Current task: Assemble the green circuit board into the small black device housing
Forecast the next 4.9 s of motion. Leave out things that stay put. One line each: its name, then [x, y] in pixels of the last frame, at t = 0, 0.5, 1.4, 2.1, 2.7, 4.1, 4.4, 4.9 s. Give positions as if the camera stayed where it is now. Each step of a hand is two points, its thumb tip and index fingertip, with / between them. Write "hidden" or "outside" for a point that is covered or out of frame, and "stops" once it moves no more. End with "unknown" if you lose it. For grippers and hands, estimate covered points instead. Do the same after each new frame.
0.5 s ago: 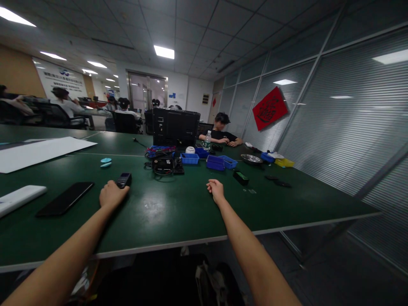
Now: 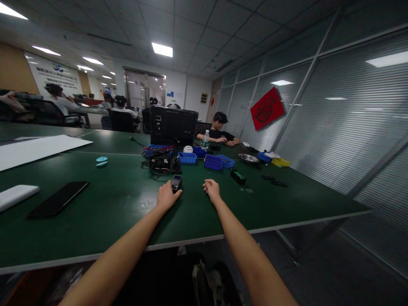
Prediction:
small black device housing: [176, 184] [189, 183] [220, 180] [209, 177] [196, 185] stops
green circuit board: hidden hidden hidden hidden [222, 181] [211, 180] [207, 181] [204, 182]
left hand: [181, 191]/[172, 183] [180, 189]/[179, 179] [182, 187]/[180, 182] [182, 187]/[180, 182] [182, 187]/[181, 182] [197, 196]/[200, 186] [197, 196]/[200, 187] [197, 193]/[199, 188]
right hand: [206, 183]/[204, 181] [189, 190]/[193, 178] [220, 184]/[227, 177] [209, 181]/[215, 176] [200, 182]/[204, 181] [211, 183]/[216, 183] [208, 185]/[213, 179] [205, 185]/[209, 180]

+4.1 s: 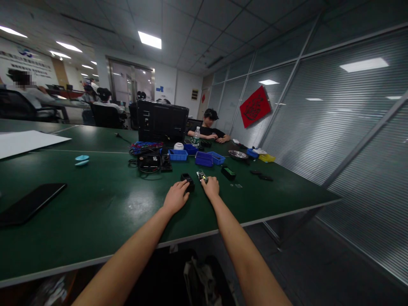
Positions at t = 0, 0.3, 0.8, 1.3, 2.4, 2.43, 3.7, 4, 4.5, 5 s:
small black device housing: [187, 182] [188, 182] [187, 185] [188, 185] [187, 187] [187, 187] [181, 190] stops
green circuit board: [202, 177] [198, 178] [195, 178] [197, 177] [198, 178] [197, 177] [197, 177] [198, 175] [182, 180] [183, 182]
left hand: [188, 193]/[191, 183] [188, 193]/[191, 184] [187, 190]/[189, 185] [186, 186]/[185, 178] [183, 187]/[195, 185] [184, 188]/[195, 186] [175, 195]/[175, 179] [175, 195]/[174, 178] stops
right hand: [202, 180]/[207, 179] [199, 182]/[204, 175] [196, 181]/[200, 177] [199, 180]/[202, 178] [199, 180]/[202, 178] [199, 180]/[202, 178] [197, 181]/[201, 177] [199, 177]/[201, 175] [190, 183]/[188, 179] [189, 186]/[187, 180]

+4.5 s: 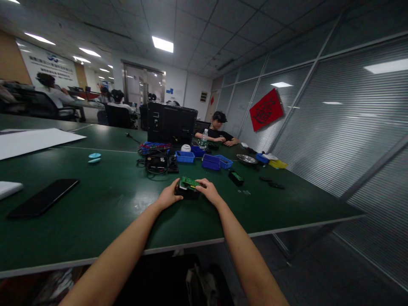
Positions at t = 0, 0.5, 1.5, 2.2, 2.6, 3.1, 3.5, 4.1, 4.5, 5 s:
small black device housing: [187, 192] [188, 192] [212, 181] [197, 182] [188, 186] [176, 182] [155, 180] [86, 178] [106, 178] [160, 183]
green circuit board: [189, 184] [189, 186] [213, 179] hidden hidden hidden hidden hidden hidden hidden
left hand: [182, 198]/[179, 179] [181, 197]/[181, 178] [180, 194]/[179, 179] [178, 192]/[179, 179] [175, 188]/[177, 179] [176, 190]/[172, 181] [155, 187]/[151, 181] [92, 184]/[78, 182] [110, 185]/[101, 182] [163, 191]/[156, 183]
right hand: [196, 187]/[194, 182] [195, 190]/[194, 184] [211, 183]/[217, 181] [198, 189]/[197, 181] [198, 183]/[195, 178] [191, 188]/[186, 184] [197, 185]/[195, 180] [195, 185]/[194, 180] stops

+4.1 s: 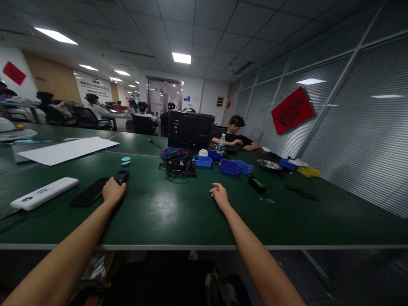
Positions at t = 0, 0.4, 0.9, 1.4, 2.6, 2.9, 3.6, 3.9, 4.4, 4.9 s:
small black device housing: [121, 178] [136, 179] [180, 186] [195, 188] [236, 187] [235, 186] [208, 191] [206, 199] [200, 198] [201, 198]
left hand: [125, 183]/[115, 180] [139, 184]/[132, 182] [183, 192]/[176, 185] [199, 199]/[193, 191] [191, 197]/[189, 188] [191, 197]/[190, 188] [192, 196]/[190, 185] [199, 201]/[201, 194] [198, 196]/[193, 188] [197, 200]/[194, 188]
right hand: [213, 189]/[212, 184] [213, 190]/[209, 186] [213, 189]/[210, 186] [212, 186]/[210, 185] [233, 190]/[243, 187] [233, 191]/[240, 190] [217, 187]/[214, 194] [215, 188]/[215, 199] [242, 186]/[244, 187] [233, 191]/[236, 189]

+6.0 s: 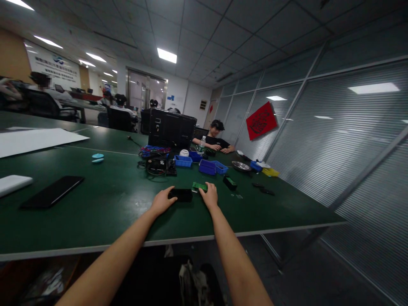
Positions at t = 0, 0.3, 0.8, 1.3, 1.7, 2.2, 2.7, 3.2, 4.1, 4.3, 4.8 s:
small black device housing: [180, 196] [180, 194] [181, 195] [181, 195] [181, 195] [182, 195] [181, 193] [193, 188] stops
green circuit board: [200, 187] [200, 186] [198, 183] [185, 186] [184, 188] [183, 189] [181, 191] [195, 185] stops
right hand: [201, 189]/[205, 182] [202, 189]/[205, 184] [200, 187]/[202, 183] [190, 191]/[189, 183] [189, 192]/[188, 185] [187, 193]/[187, 186] [185, 197]/[186, 189] [195, 188]/[200, 188] [193, 189]/[198, 187] stops

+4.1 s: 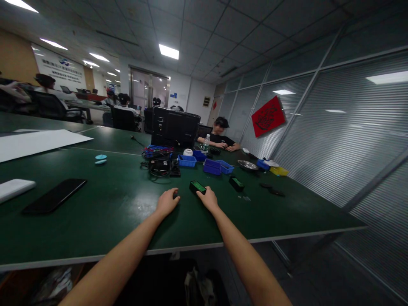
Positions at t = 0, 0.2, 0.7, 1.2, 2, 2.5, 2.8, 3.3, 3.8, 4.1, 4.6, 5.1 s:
small black device housing: [198, 189] [198, 187] [199, 189] [202, 186] [196, 188] [189, 189] [175, 189] [149, 184] [101, 180] [107, 180] [157, 184] [180, 188]
left hand: [178, 197]/[178, 190] [179, 198]/[179, 190] [181, 199]/[181, 192] [180, 198]/[181, 192] [176, 198]/[176, 191] [177, 197]/[177, 190] [180, 196]/[171, 183] [150, 190]/[146, 185] [108, 184]/[98, 183] [113, 185]/[104, 184] [159, 190]/[154, 187] [177, 202]/[174, 183]
right hand: [198, 191]/[203, 189] [198, 189]/[203, 187] [201, 190]/[204, 186] [203, 191]/[207, 184] [200, 195]/[198, 187] [188, 191]/[194, 186] [183, 188]/[177, 189] [197, 185]/[196, 187] [196, 186]/[195, 186] [195, 186]/[194, 186] [193, 187]/[192, 187] [178, 194]/[186, 183]

